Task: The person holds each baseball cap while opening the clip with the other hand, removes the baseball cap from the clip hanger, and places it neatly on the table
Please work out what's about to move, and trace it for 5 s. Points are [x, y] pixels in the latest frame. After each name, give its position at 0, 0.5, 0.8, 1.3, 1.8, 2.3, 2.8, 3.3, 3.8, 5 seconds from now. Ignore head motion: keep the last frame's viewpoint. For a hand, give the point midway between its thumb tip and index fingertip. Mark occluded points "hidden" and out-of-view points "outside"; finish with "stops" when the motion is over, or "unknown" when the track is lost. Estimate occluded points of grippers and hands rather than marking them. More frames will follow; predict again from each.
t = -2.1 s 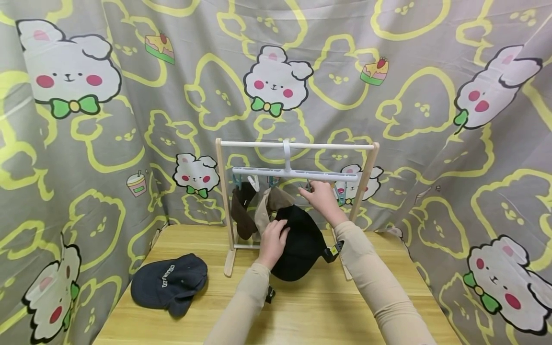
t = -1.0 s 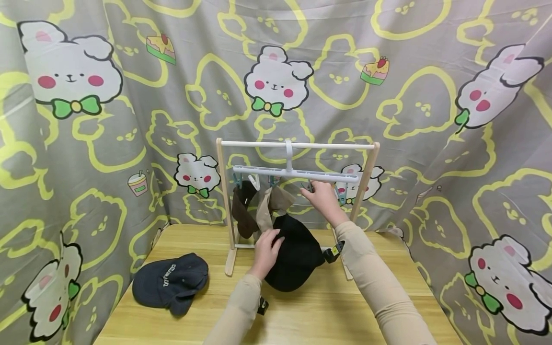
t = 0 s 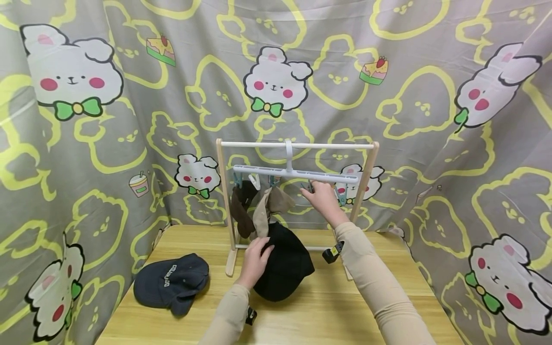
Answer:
black baseball cap: [282, 263] [275, 267] [271, 270] [265, 274] [260, 276] [257, 279] [254, 280] [251, 282] [247, 281] [235, 275]
left hand: [273, 244] [267, 249] [266, 251] [262, 255] [259, 258] [256, 260] [253, 262] [251, 263] [247, 263] [236, 259]

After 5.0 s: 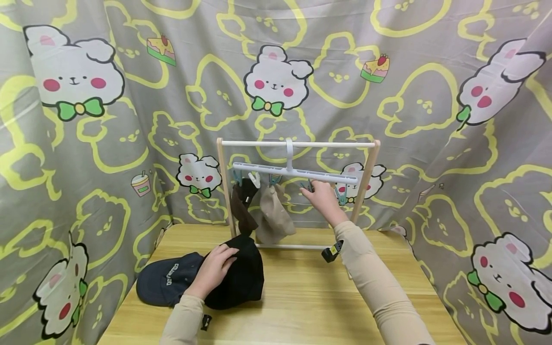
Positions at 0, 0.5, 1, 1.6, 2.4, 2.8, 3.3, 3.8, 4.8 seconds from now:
black baseball cap: [236, 274] [232, 273] [229, 273] [228, 274] [228, 277] [227, 279] [227, 281] stops

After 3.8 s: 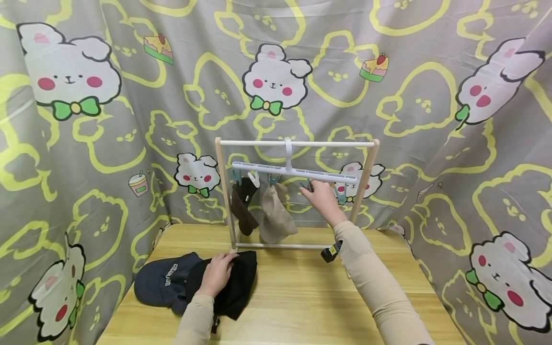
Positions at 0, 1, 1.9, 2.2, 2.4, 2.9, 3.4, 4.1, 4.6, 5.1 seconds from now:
left hand: [235, 262] [242, 267] [245, 271] [245, 272] [246, 273] [246, 275] [244, 270] [246, 255] [251, 237] [254, 225]

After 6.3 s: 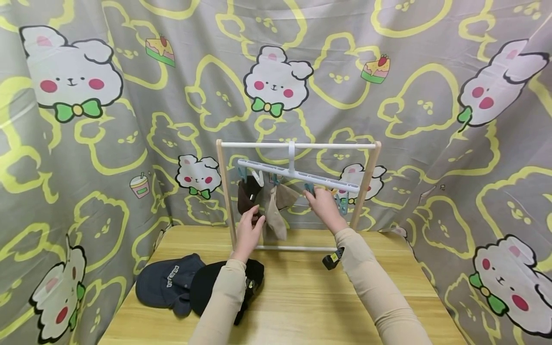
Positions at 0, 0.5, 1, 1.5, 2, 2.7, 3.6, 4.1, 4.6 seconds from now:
beige baseball cap: [278, 209] [278, 209] [278, 209] [278, 209] [278, 209] [278, 209] [278, 209] [290, 223] [288, 224]
white clip hanger: [297, 176] [301, 175] [305, 173] [309, 172] stops
left hand: [261, 211] [258, 211] [258, 210] [259, 211] [263, 214] [273, 216] [278, 217] [281, 219] [282, 220]
right hand: [307, 196] [310, 192] [312, 193] [311, 198] [304, 196] [297, 195] [291, 187] [287, 185] [285, 186]

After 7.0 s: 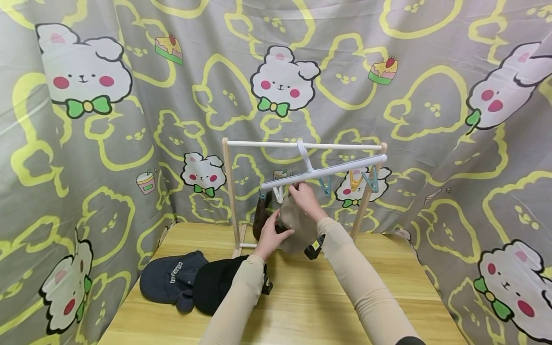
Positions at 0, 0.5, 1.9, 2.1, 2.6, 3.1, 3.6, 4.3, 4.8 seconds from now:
beige baseball cap: [298, 225] [296, 227] [290, 230] [288, 230] [284, 231] stops

